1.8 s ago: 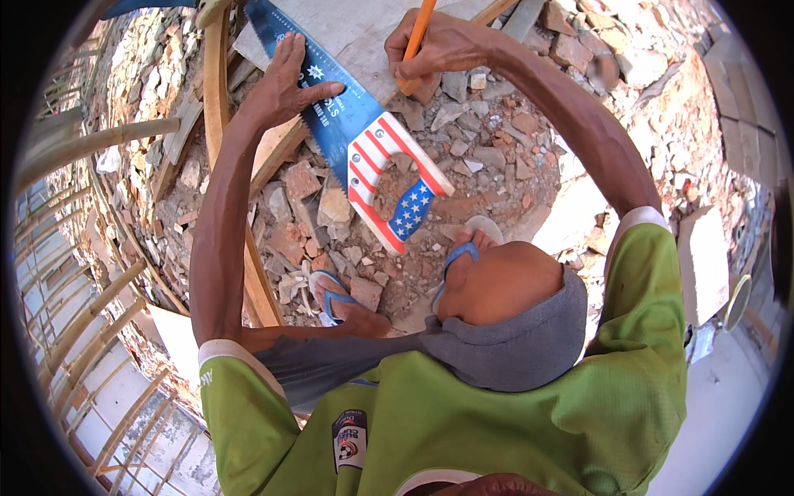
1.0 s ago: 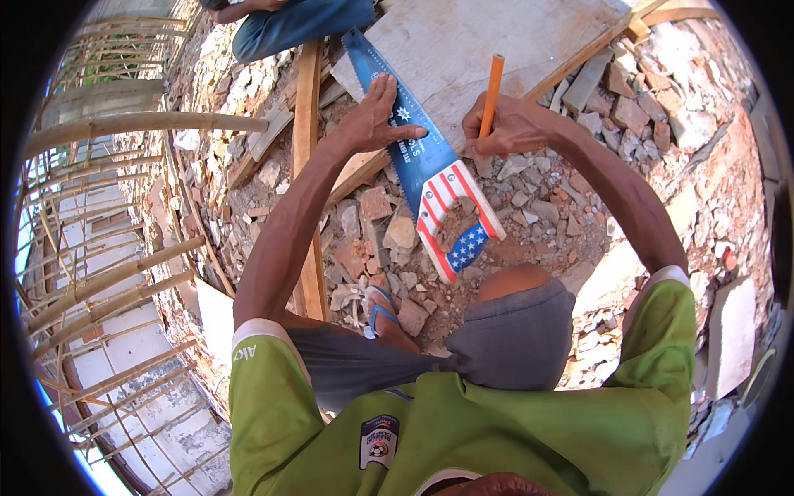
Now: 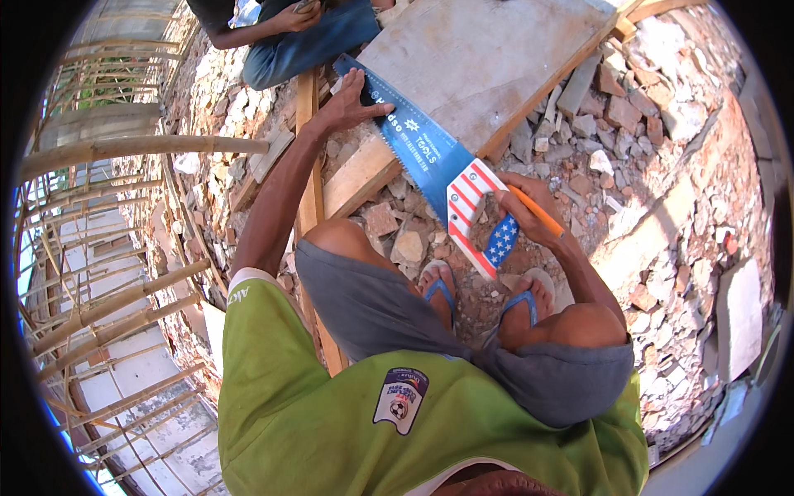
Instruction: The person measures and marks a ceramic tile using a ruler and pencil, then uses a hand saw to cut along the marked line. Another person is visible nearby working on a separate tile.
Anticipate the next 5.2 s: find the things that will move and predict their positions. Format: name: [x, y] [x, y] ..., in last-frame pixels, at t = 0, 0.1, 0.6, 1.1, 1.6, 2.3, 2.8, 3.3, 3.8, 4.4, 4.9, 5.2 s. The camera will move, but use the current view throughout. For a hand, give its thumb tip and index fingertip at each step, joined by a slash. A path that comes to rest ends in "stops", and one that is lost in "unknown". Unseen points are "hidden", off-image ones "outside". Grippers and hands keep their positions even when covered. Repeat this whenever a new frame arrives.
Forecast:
orange carpenter pencil: [533, 208] [533, 211] [534, 211] [537, 212] [537, 210] [538, 209] [535, 214] [536, 208] [509, 100] [367, 29] [371, 31] [444, 68]
right hand: [499, 192]/[490, 182] [498, 192]/[488, 182] [499, 192]/[488, 182] [499, 192]/[489, 182] [501, 192]/[489, 182] [499, 195]/[489, 185] [498, 196]/[487, 186] [498, 194]/[487, 184] [467, 82]/[457, 77] [354, 50]/[359, 55] [368, 58]/[373, 64] [434, 105]/[441, 112]

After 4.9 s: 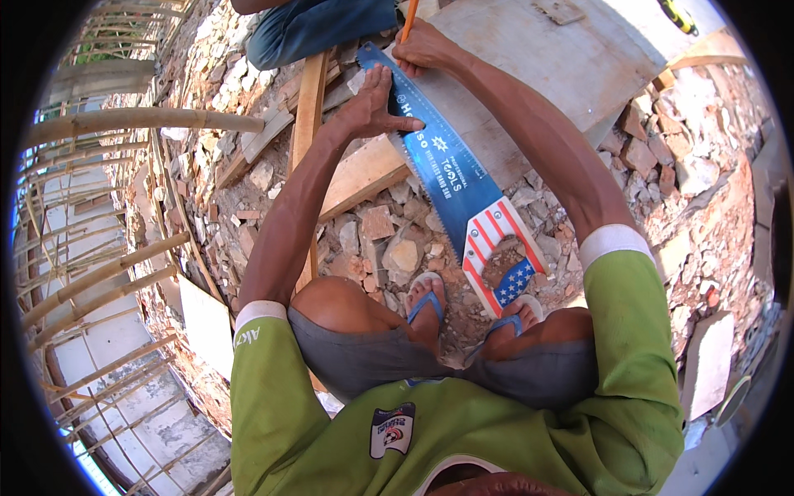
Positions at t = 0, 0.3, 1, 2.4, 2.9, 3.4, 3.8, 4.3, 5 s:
blue hand saw with stars-and-stripes handle: [459, 188] [454, 178] [454, 163] [514, 142] [476, 144] [474, 152] [461, 128] [474, 148] [464, 133]
orange carpenter pencil: [408, 25] [490, 89] [583, 245] [574, 299] stops
long grey tile panel: [564, 56] [564, 56] [564, 56] [564, 56] [567, 24] [570, 16] [577, 20] [572, 19] [572, 15]
left hand: [419, 131]/[380, 68] [415, 127]/[377, 67] [420, 117]/[382, 61] [363, 64]/[348, 59] [387, 54]/[385, 69] [388, 54]/[387, 68] [386, 54]/[384, 67] [386, 61]/[386, 78] [379, 57]/[380, 70]
right hand: [394, 51]/[399, 58] [465, 125]/[470, 133] [588, 239]/[594, 236] [587, 220]/[594, 171] [555, 239]/[568, 181] [533, 247]/[546, 201] [523, 213]/[529, 164] [538, 249]/[545, 203] [529, 215]/[535, 170]

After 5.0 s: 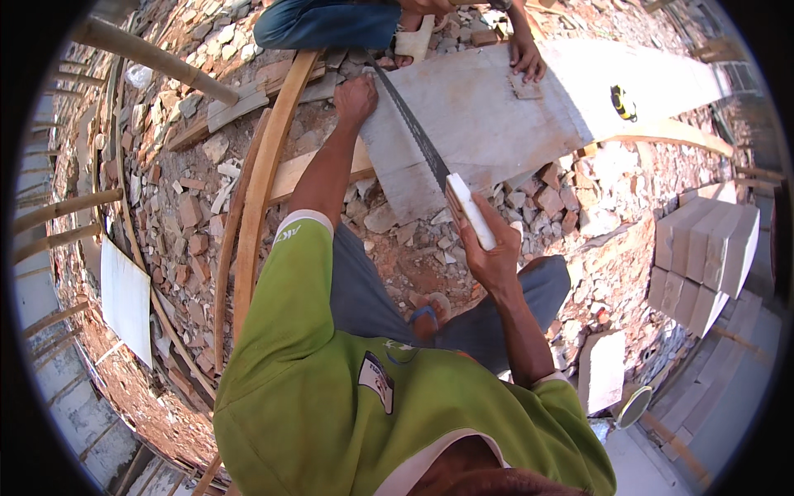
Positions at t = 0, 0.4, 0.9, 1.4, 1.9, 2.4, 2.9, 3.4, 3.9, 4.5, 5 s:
blue hand saw with stars-and-stripes handle: [437, 164] [440, 174] [462, 213] [461, 203] [434, 176] [440, 189] [417, 159] [431, 166] [447, 198] [421, 139] [441, 180]
left hand: [372, 75]/[366, 85] [371, 78]/[367, 86] [358, 86]/[341, 92] [364, 114]/[359, 129] [374, 116]/[373, 131] [374, 117]/[375, 132] [368, 115]/[369, 129] stops
right hand: [467, 226]/[477, 199] [469, 237]/[478, 209] [485, 278]/[498, 251] [485, 265]/[499, 239] [455, 240]/[471, 216] [462, 253]/[475, 228] [440, 220]/[450, 193] [455, 215]/[464, 189] [470, 248]/[480, 221] [447, 192]/[456, 166] [467, 237]/[476, 211]

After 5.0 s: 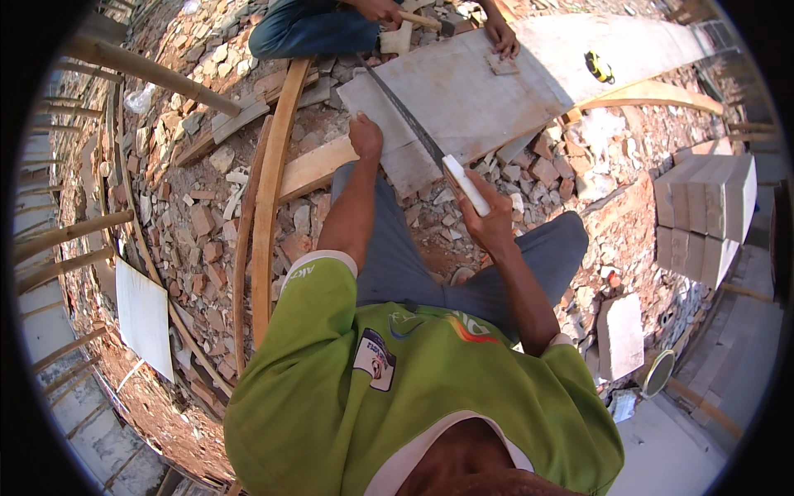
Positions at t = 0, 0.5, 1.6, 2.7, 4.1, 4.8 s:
blue hand saw with stars-and-stripes handle: [434, 150] [444, 166] [444, 164] [424, 129] [453, 172] [464, 194]
right hand: [465, 199]/[470, 174] [473, 212]/[476, 185] [470, 205]/[475, 180] [448, 172]/[452, 148] [477, 209]/[481, 184] [490, 225]/[495, 199]

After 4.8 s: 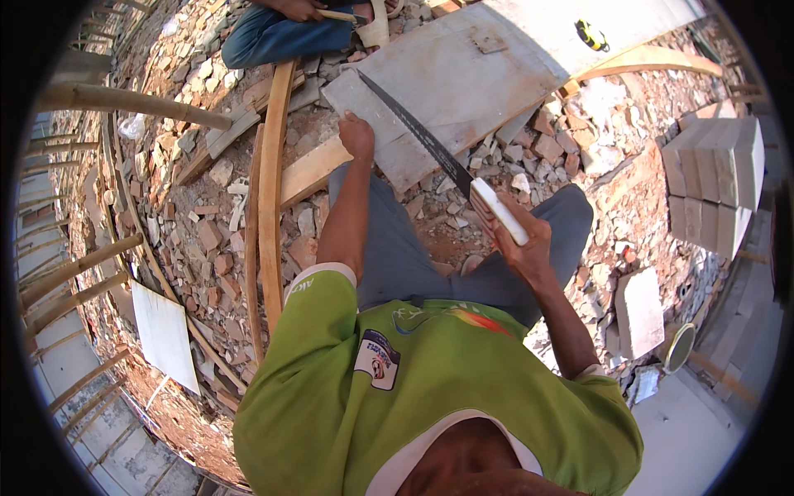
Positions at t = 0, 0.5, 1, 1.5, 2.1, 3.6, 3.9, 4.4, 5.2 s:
blue hand saw with stars-and-stripes handle: [458, 174] [430, 134] [405, 104] [435, 141] [451, 142] [473, 186] [437, 142] [477, 191] [501, 203]
right hand: [489, 203]/[491, 176] [466, 181]/[466, 153] [440, 141]/[442, 118] [470, 176]/[471, 151] [489, 187]/[490, 161] [505, 231]/[507, 199] [475, 189]/[476, 162] [507, 229]/[509, 201] [546, 259]/[547, 227]

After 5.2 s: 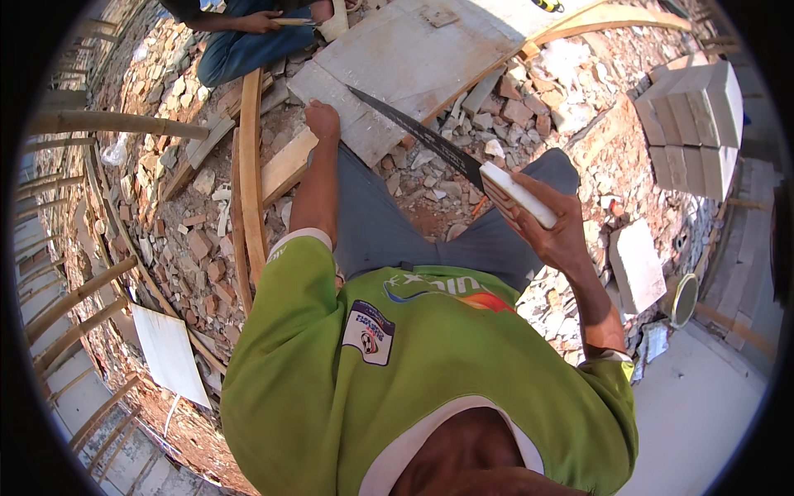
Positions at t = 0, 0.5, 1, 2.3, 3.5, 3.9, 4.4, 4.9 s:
blue hand saw with stars-and-stripes handle: [462, 161] [447, 154] [397, 126] [424, 156] [416, 141] [425, 151] [432, 156] [475, 181]
long grey tile panel: [452, 35] [449, 35] [455, 33] [452, 44] [442, 45] [437, 48] [426, 54] [414, 59]
right hand: [516, 209]/[513, 178] [486, 189]/[482, 156] [452, 175]/[447, 145] [473, 183]/[467, 153] [470, 191]/[464, 159] [482, 207]/[475, 178] [482, 208]/[477, 175] [509, 228]/[505, 196]

